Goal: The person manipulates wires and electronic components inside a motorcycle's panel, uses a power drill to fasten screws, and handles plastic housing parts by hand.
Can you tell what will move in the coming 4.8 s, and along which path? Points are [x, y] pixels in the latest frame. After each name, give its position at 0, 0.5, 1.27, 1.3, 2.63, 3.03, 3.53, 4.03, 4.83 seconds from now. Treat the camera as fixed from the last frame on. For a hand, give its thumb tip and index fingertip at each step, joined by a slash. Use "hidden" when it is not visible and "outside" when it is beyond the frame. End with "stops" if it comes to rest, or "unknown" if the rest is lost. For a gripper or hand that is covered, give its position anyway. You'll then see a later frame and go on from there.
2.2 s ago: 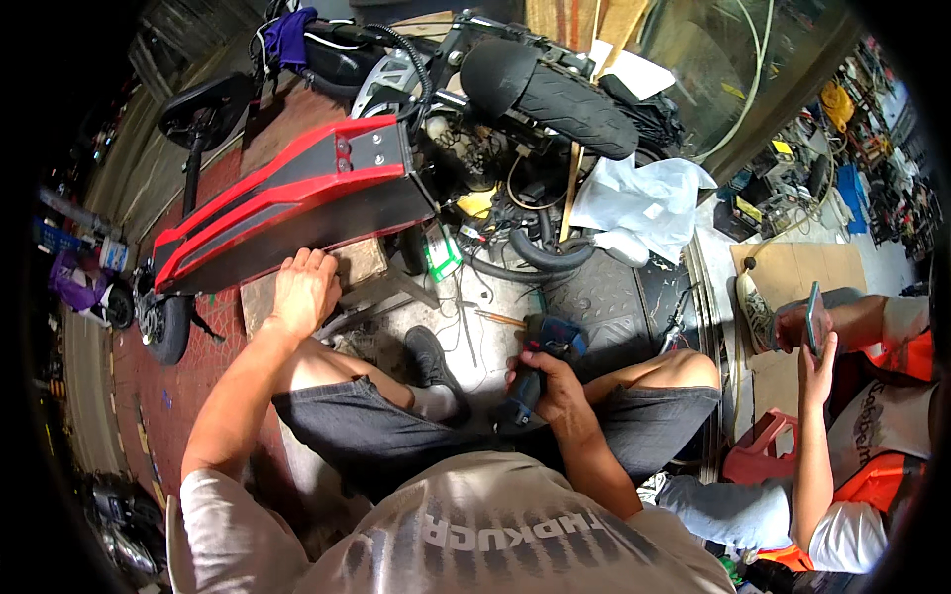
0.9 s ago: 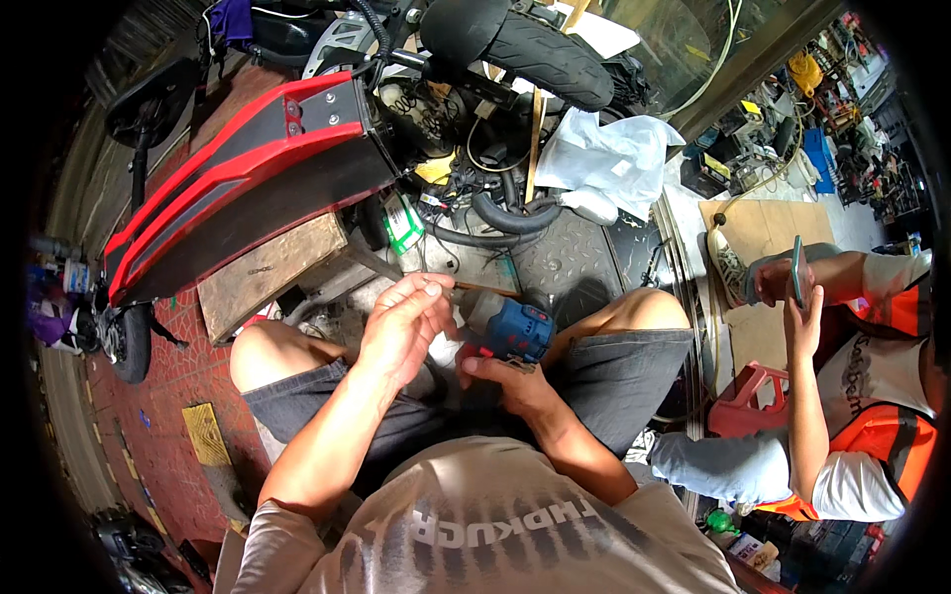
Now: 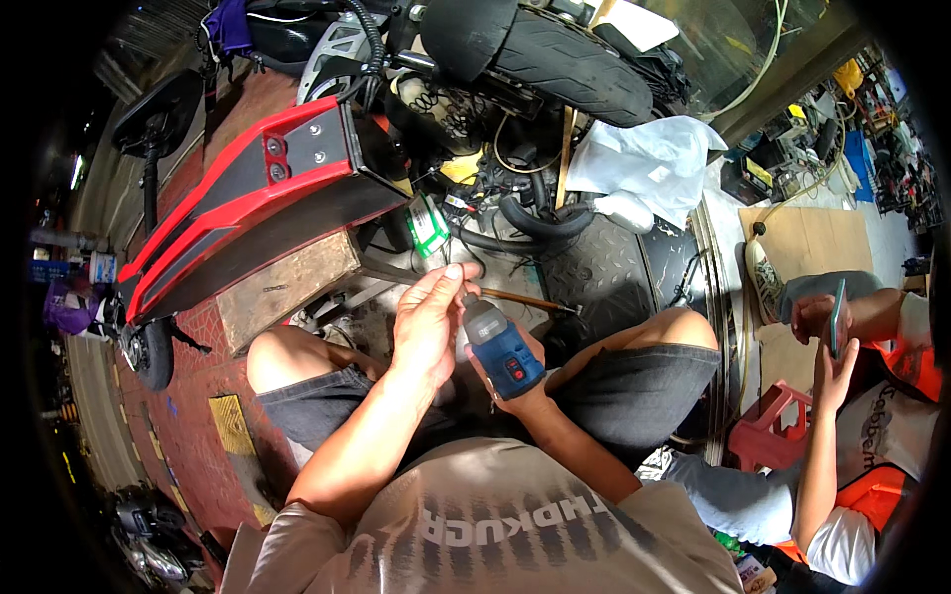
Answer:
blue cordless drill: [502, 349] [510, 357] [509, 343] [509, 342] [528, 332] [543, 344] [532, 349] [523, 332] [524, 340]
left hand: [452, 267]/[471, 270] [465, 281]/[484, 281] [462, 312]/[465, 305] [463, 316]/[466, 309] [438, 272]/[442, 290] [462, 292]/[452, 294] [477, 281]/[470, 282] [469, 256]/[472, 268] [447, 260]/[454, 274]
right hand: [469, 350]/[481, 332] [471, 349]/[484, 329] [472, 374]/[467, 343] [472, 376]/[467, 345] [496, 337]/[500, 331] [506, 346]/[514, 343] [490, 361]/[499, 356] [486, 343]/[495, 332] [479, 360]/[488, 343]

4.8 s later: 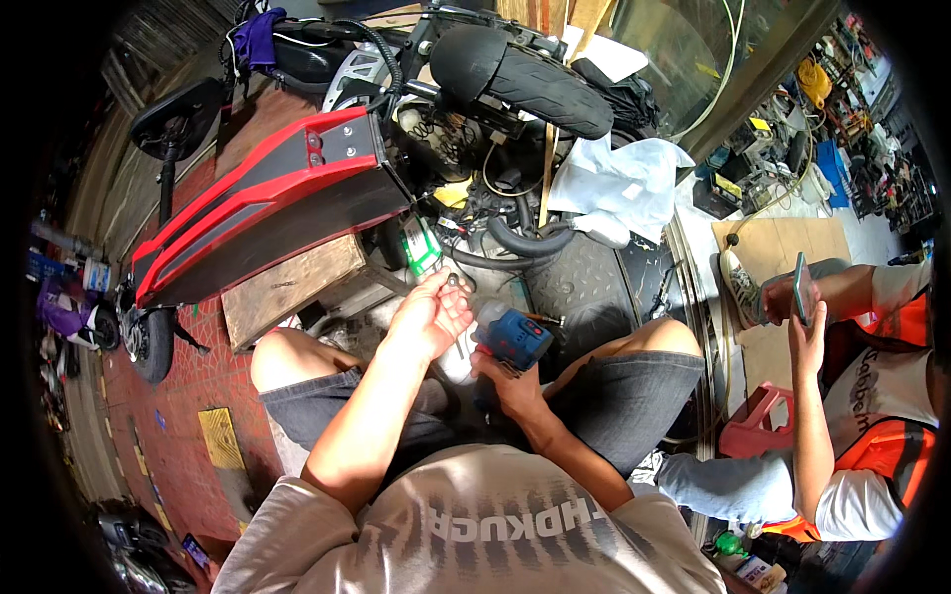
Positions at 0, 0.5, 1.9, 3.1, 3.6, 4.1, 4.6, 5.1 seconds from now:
blue cordless drill: [513, 337] [506, 340] [434, 297] [422, 300] stops
left hand: [442, 266]/[449, 278] [446, 270]/[451, 281] [392, 235]/[406, 241] [392, 189]/[389, 194] stops
right hand: [471, 356]/[480, 341] [468, 359]/[480, 339] [456, 291]/[453, 264] [451, 291]/[449, 275] [443, 289]/[438, 269] [446, 285]/[443, 271] [441, 291]/[437, 273] [451, 292]/[443, 276]

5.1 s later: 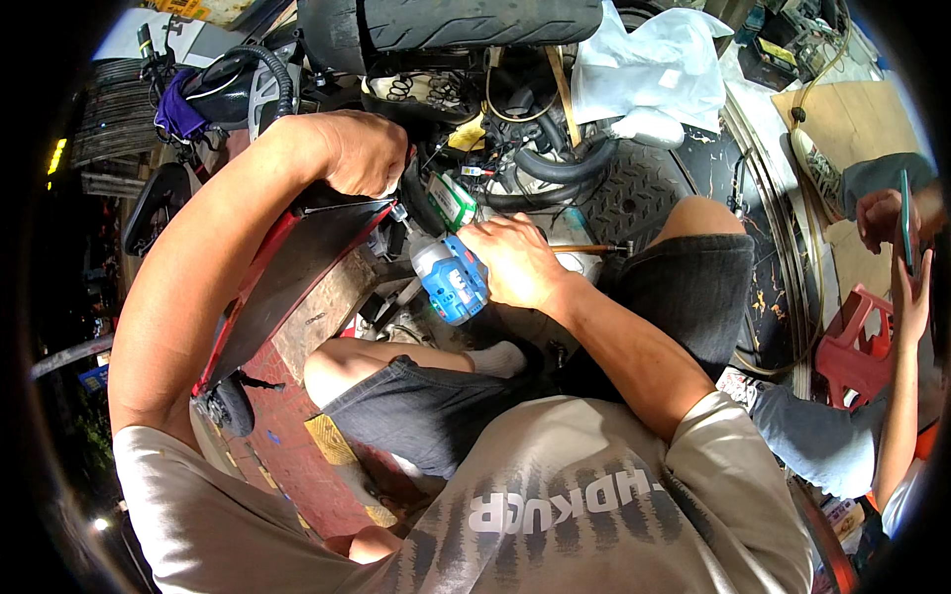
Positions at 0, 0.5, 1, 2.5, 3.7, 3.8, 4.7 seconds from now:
left hand: [371, 189]/[373, 187] [378, 184]/[377, 182] [380, 183]/[377, 182] [380, 182]/[382, 186] [381, 185]/[381, 185] [384, 181]/[379, 182] [331, 167]/[330, 155]
right hand: [487, 264]/[473, 250] [482, 263]/[473, 251] [479, 262]/[471, 249] [478, 257]/[471, 245] [484, 254]/[451, 216] stops

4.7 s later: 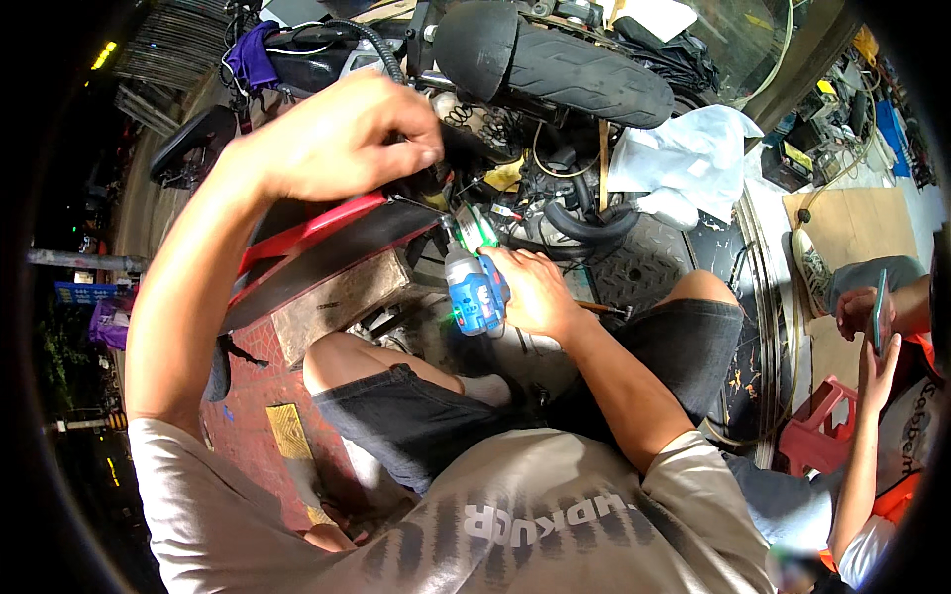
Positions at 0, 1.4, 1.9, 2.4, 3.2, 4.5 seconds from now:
blue cordless drill: [474, 291] [525, 279] [537, 283] [617, 309] [639, 287] [644, 290]
white plastic bag: [685, 159] [685, 159] [685, 159] [685, 159] [685, 159] [713, 78]
left hand: [420, 169]/[416, 158] [356, 234]/[387, 178] [363, 214]/[370, 162] [363, 206]/[367, 142] [377, 212]/[372, 147] [379, 221]/[361, 153]
right hand: [508, 293]/[486, 249] [525, 302]/[552, 268] [544, 305]/[566, 281] [615, 334]/[641, 315] [635, 292]/[652, 280] [759, 76]/[755, 88]

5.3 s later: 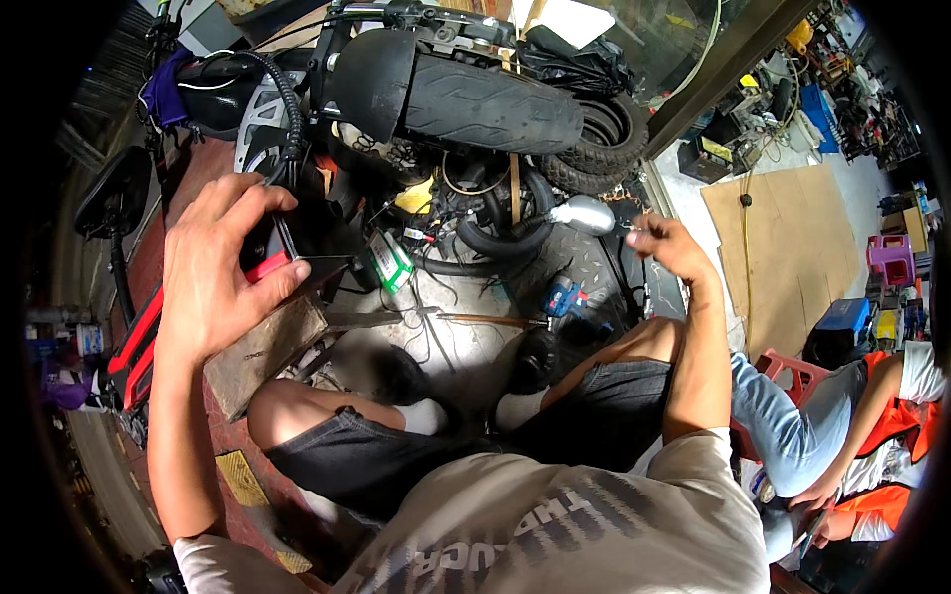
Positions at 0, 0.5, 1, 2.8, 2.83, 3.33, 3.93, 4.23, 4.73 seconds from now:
blue cordless drill: [566, 300] [566, 300] [566, 300] [710, 285] [714, 285] [774, 237] [733, 225] [731, 225] [714, 235]
left hand: [288, 272]/[275, 204] [288, 264]/[278, 200] [293, 266]/[278, 201] [295, 259]/[283, 197] [295, 259]/[284, 197] [281, 272]/[258, 210] [277, 283]/[232, 230] [277, 284]/[242, 221] [269, 283]/[260, 209]
right hand: [627, 238]/[629, 230] [628, 217]/[629, 223] [619, 228]/[623, 232] [709, 270]/[680, 244] [715, 273]/[687, 254] [790, 250]/[769, 227] [754, 221]/[725, 212] [748, 218]/[720, 213] [725, 203]/[705, 211]

